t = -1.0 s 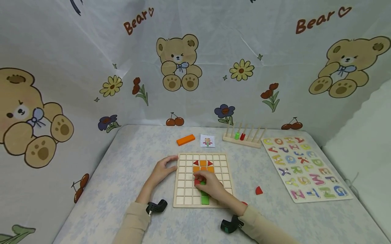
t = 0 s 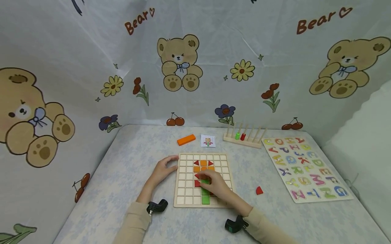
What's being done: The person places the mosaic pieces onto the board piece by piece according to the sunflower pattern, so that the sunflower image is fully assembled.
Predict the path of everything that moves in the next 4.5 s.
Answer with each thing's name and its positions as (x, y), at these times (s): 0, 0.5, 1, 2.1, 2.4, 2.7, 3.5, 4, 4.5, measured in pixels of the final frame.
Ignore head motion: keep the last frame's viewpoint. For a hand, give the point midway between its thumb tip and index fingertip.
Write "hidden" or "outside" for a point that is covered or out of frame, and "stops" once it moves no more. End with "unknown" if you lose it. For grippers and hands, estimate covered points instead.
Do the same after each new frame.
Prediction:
red quarter-circle mosaic piece: (259, 191) (259, 191) (259, 191) (258, 191) (255, 189) (245, 182) (198, 179) (190, 183) (189, 184)
right hand: (199, 181) (197, 182) (210, 180) (259, 188) (257, 187) (249, 180) (200, 178) (190, 182) (189, 182)

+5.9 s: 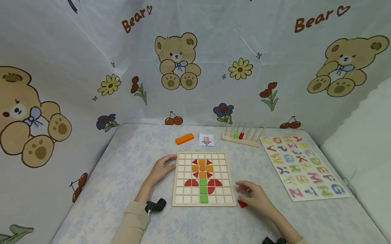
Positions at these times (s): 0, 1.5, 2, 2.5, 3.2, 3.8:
red quarter-circle mosaic piece: (243, 204) (244, 198) (234, 189) (209, 184) (196, 189) (195, 190)
right hand: (238, 191) (244, 195) (236, 187) (210, 182) (195, 188) (195, 189)

